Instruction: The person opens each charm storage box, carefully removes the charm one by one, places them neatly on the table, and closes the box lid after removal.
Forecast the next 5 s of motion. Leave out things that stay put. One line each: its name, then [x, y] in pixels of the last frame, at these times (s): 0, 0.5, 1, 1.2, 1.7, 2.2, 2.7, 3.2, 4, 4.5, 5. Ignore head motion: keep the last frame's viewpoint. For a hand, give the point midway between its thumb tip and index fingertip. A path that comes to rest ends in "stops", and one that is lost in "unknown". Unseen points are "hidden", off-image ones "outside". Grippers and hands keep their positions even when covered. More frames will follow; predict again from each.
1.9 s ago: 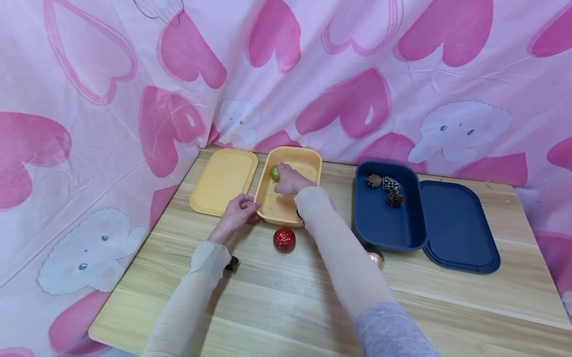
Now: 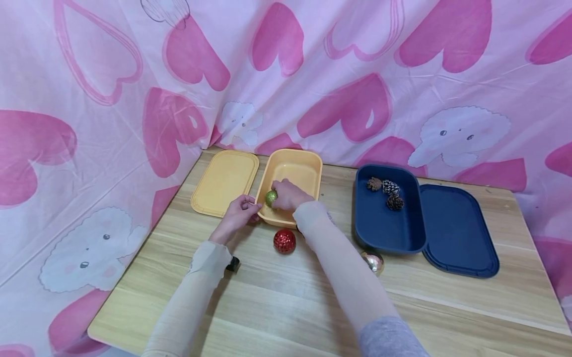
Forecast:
green glitter ball ornament: [272, 197] [272, 198] [280, 195] [284, 194] [294, 191] [300, 190] [312, 187] [327, 191] [366, 204] [389, 217] [410, 232]
right hand: [272, 199] [273, 199] [279, 195] [281, 193] [290, 193] [297, 191] [309, 187] [325, 191] [364, 204] [388, 218] [411, 231]

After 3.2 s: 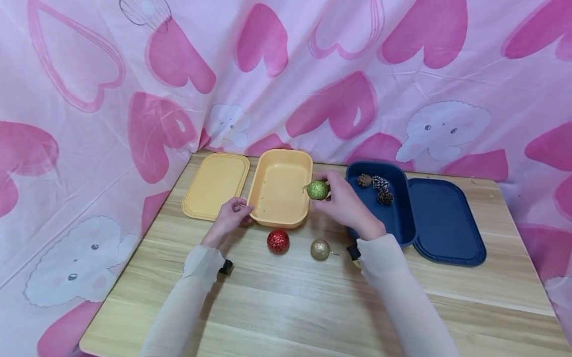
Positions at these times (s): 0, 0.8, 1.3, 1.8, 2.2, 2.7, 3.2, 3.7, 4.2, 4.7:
green glitter ball ornament: [317, 189] [356, 201] [378, 213] [400, 227] [411, 239] [416, 255] [412, 264] [406, 268] [403, 266] [401, 263]
right hand: [316, 190] [354, 201] [378, 213] [400, 226] [414, 238] [420, 255] [418, 263] [411, 266] [407, 265] [406, 262]

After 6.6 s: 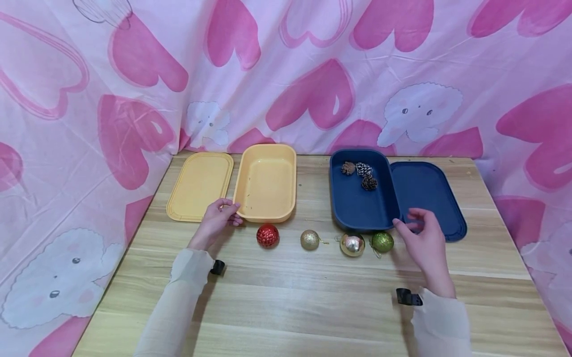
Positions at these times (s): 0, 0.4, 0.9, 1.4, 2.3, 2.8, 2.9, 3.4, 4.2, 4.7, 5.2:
right hand: [407, 215] [397, 201] [388, 187] [376, 185] [369, 186] [369, 187] [368, 188] [366, 193] [365, 194] [365, 191] [364, 187]

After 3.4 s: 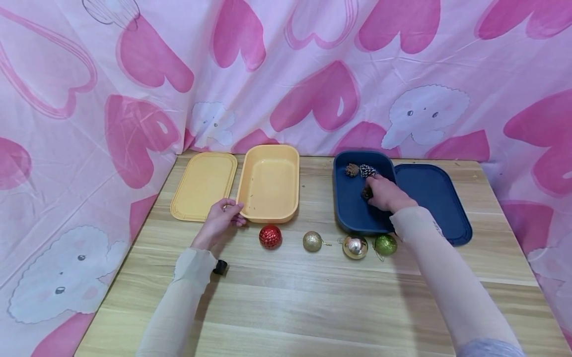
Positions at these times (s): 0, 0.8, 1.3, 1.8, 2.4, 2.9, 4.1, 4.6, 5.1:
dark brown pine cone: [367, 193] [367, 194] [368, 192] [370, 188] [370, 184] [366, 180] [354, 183] [345, 194] [322, 210]
right hand: [369, 195] [369, 196] [368, 193] [368, 189] [365, 186] [363, 181] [352, 184] [343, 195] [323, 212]

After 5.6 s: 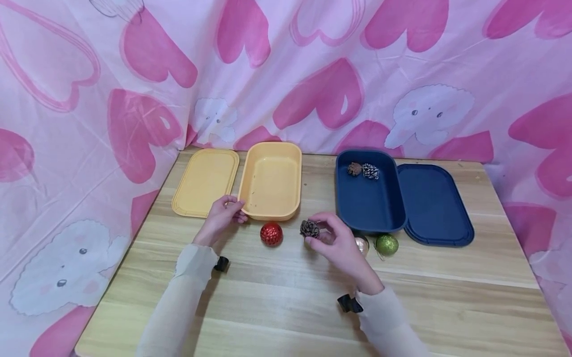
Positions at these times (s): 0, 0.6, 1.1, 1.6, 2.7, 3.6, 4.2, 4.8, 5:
dark brown pine cone: [310, 229] [298, 252] [293, 265] [291, 266] [288, 262] [286, 271] [289, 264] stops
right hand: [309, 231] [298, 254] [293, 267] [290, 269] [288, 263] [282, 272] stops

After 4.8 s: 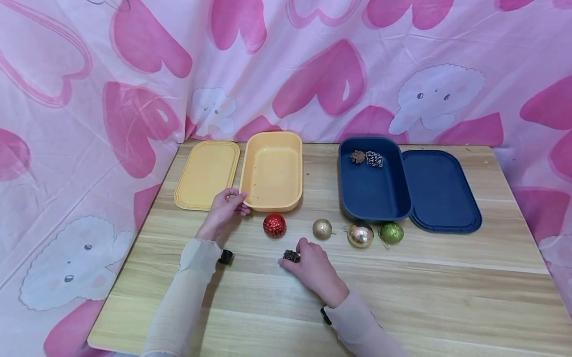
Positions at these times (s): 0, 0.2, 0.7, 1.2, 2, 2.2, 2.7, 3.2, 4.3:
right hand: [289, 261] [288, 262] [294, 258] [318, 238] [365, 187] [367, 180] [361, 169] [353, 165] [354, 163]

